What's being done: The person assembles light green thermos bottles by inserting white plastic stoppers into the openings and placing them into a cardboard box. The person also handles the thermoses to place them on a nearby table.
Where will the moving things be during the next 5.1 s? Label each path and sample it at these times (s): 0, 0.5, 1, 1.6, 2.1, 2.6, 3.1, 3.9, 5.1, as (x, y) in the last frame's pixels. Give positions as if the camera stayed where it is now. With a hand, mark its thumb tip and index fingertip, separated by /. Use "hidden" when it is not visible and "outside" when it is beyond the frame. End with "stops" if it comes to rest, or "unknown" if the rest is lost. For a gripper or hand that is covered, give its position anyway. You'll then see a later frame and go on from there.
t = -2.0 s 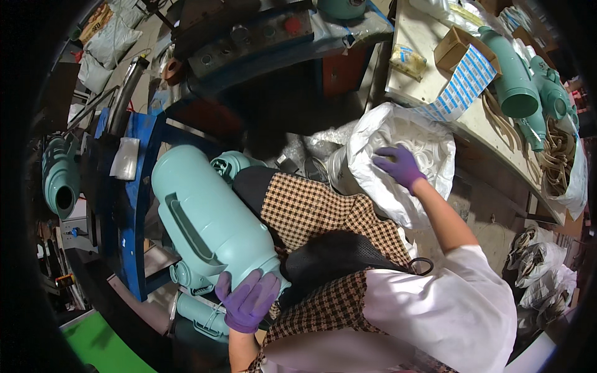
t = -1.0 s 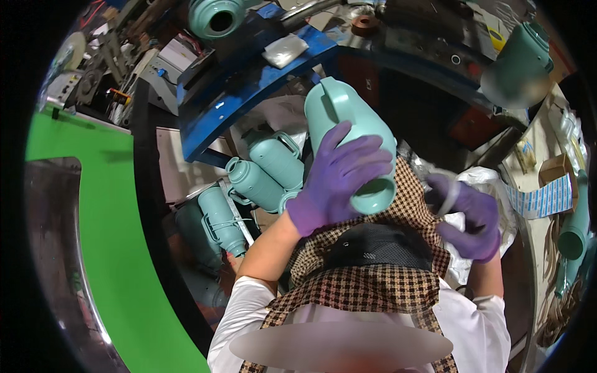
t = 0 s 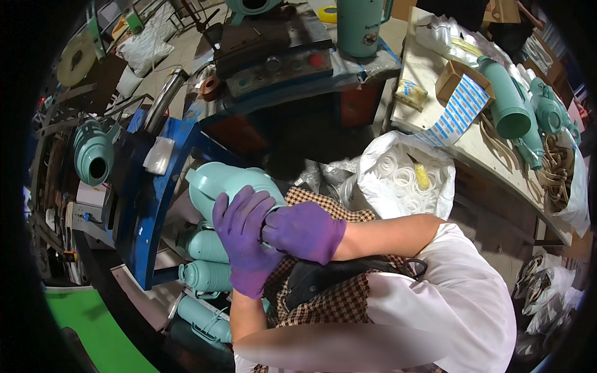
light green thermos shell: (229, 191) (242, 210) (235, 203) (228, 210) (216, 218) (216, 167) (334, 131) (336, 148) (336, 148)
light green thermos shell: (255, 182) (255, 182) (255, 182) (255, 182) (255, 182) (255, 182) (255, 182) (255, 182) (211, 243)
small blue and white sticker: hidden hidden hidden (287, 138) (212, 176) hidden hidden hidden hidden
light green plastic sprue: (245, 179) (245, 179) (245, 179) (245, 179) (245, 179) (245, 179) (245, 179) (245, 179) (226, 249)
left hand: (279, 223)/(273, 202) (283, 263)/(282, 257) (285, 270)/(297, 263) (279, 256)/(292, 249) (294, 275)/(304, 263) (282, 187)/(240, 146) (264, 215)/(250, 200) (199, 262)/(183, 269) (242, 247)/(207, 235)
right hand: (280, 243)/(273, 236) (436, 149)/(456, 132) (462, 129)/(465, 122) (299, 136)/(291, 132) (214, 177)/(214, 164) (304, 189)/(281, 146) (351, 119)/(346, 105) (327, 135)/(318, 127) (266, 250)/(233, 246)

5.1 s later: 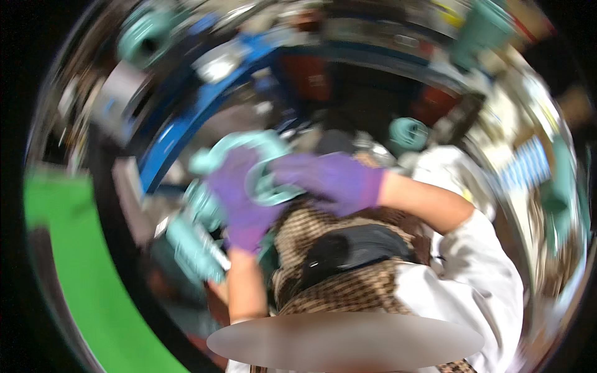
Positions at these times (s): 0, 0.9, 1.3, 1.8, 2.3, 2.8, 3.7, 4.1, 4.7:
light green thermos shell: (252, 168) (247, 176) (245, 169) (235, 190) (240, 189) (206, 195) (249, 186) (260, 177) (258, 179)
yellow-handled trimming knife: hidden hidden (311, 154) (327, 185) (326, 226) (465, 194) hidden hidden hidden
white plastic ring: hidden hidden hidden hidden hidden hidden (339, 162) (301, 166) (289, 195)
light green plastic sprue: (272, 182) (269, 189) (309, 173) (303, 182) hidden hidden hidden hidden hidden
left hand: (289, 187)/(259, 157) (277, 194)/(249, 162) (301, 180)/(284, 147) (298, 187)/(278, 164) (260, 203)/(225, 185) (209, 202)/(171, 181) (281, 196)/(230, 176) (283, 188)/(242, 160) (304, 198)/(284, 168)
right hand: (316, 202)/(287, 182) (481, 202)/(485, 192) (333, 155)/(318, 139) (314, 181)/(324, 188) (336, 238)/(317, 221) (455, 204)/(459, 198) (353, 169)/(341, 159) (312, 196)/(285, 171) (301, 211)/(287, 204)

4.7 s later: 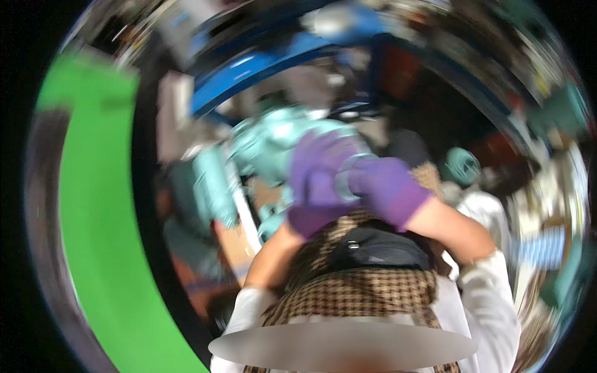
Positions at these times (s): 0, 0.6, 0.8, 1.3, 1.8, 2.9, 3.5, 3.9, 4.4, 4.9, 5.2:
light green thermos shell: (312, 149) (371, 130) (387, 132) (377, 130) (379, 132) (373, 124) (499, 129) (426, 146) (424, 104) (436, 130) (436, 130)
strip of blue and white stickers: (541, 250) (542, 236) (531, 232) (534, 234) (533, 234) (537, 239) stops
left hand: (360, 184)/(354, 150) (346, 223)/(360, 224) (350, 222)/(364, 225) (349, 220)/(359, 222) (348, 223)/(360, 226) (359, 231)/(377, 223) (480, 158)/(502, 113) (455, 160)/(450, 142) (323, 179)/(325, 166) (278, 223)/(262, 199) (270, 263)/(260, 241)
right hand: (353, 196)/(343, 184) (515, 240)/(523, 237) (513, 238)/(520, 237) (517, 236)/(521, 235) (515, 237)/(518, 237) (382, 83)/(396, 82) (466, 155)/(486, 117) (433, 164)/(431, 154) (436, 122)/(432, 118) (462, 127)/(465, 116) (456, 122)/(452, 112)

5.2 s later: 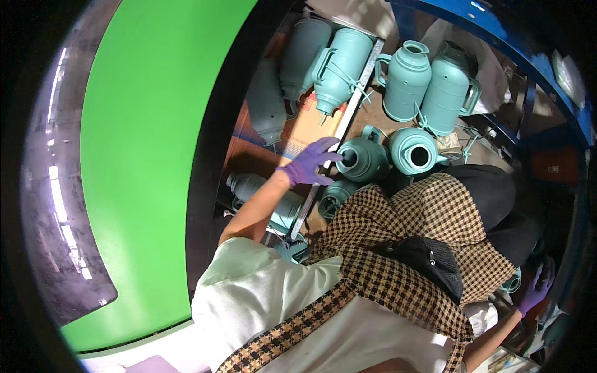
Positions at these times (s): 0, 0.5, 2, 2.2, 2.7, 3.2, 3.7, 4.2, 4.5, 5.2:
light green thermos shell: (268, 200) (268, 200) (297, 150) (483, 188) (545, 289) (530, 329) (563, 246) (542, 210) (572, 217) (549, 339)
yellow-handled trimming knife: (455, 339) (455, 339) (455, 339) (455, 339) (455, 339) (460, 334) (471, 345) (469, 278) (486, 265) (460, 340)
light green plastic sprue: hidden hidden (360, 143) (465, 197) (476, 210) (462, 220) (502, 223) (487, 240) (508, 207) hidden
left hand: (330, 180)/(344, 156) (279, 158)/(288, 161) (365, 148)/(378, 116) (464, 195)/(490, 174) (489, 234)/(510, 228) (452, 216)/(487, 215) (498, 233)/(530, 208) (495, 227)/(515, 212) (510, 188)/(529, 156) (517, 208)/(556, 129)
right hand: (543, 267)/(549, 257) (525, 228)/(530, 204) (419, 215)/(423, 188) (438, 208)/(455, 186) (451, 227)/(464, 213) (464, 334)/(470, 334) (465, 350)/(471, 344) (474, 258)/(456, 258) (506, 252)/(490, 227) (440, 334)/(446, 333)

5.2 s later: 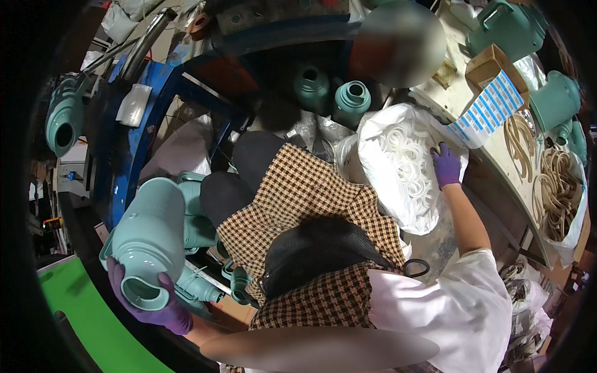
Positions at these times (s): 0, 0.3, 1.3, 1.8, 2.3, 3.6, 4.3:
light green thermos shell: (149, 238) (163, 233) (152, 228) (167, 218) (181, 177) (210, 172) (211, 171)
yellow-handled trimming knife: (403, 176) (442, 154) stops
white plastic ring: hidden hidden (184, 226) (206, 230) hidden hidden hidden
left hand: (158, 268)/(114, 263) (189, 259)/(140, 248) (197, 223)/(153, 206) (217, 221)/(189, 195) (243, 242)/(240, 235) (265, 250)/(274, 247) (267, 249)/(276, 246)
right hand: (435, 161)/(433, 153) (443, 164)/(443, 162) (207, 247)/(180, 235) (222, 235)/(207, 234) (406, 135)/(407, 112) (483, 118)/(495, 110) (493, 122)/(500, 123)

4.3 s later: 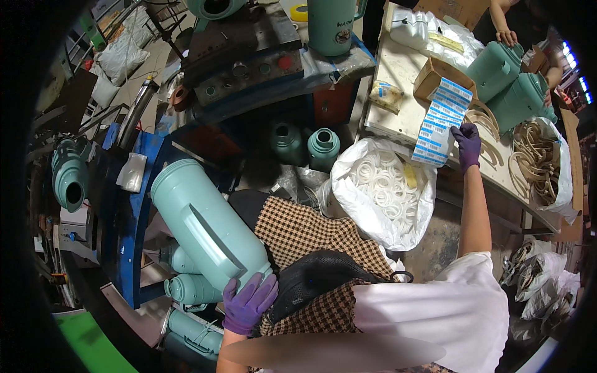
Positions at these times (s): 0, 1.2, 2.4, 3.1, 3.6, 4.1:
light green thermos shell: (209, 227) (201, 229) (154, 321) (94, 247) (77, 192) (66, 180)
light green thermos shell: (69, 177) (69, 177) (66, 173) (379, 84) (325, 126) (299, 173)
strip of blue and white stickers: (442, 121) (412, 161) stops
left hand: (267, 289)/(274, 285) (274, 284)/(279, 271) (213, 345)/(194, 354) (131, 294)/(104, 305) (109, 212)/(73, 198) (86, 181)/(77, 166)
right hand: (452, 128)/(459, 127) (329, 132)/(320, 123) (103, 175)/(92, 164) (476, 116)/(468, 103) (434, 109)/(426, 101) (401, 116)/(389, 104)

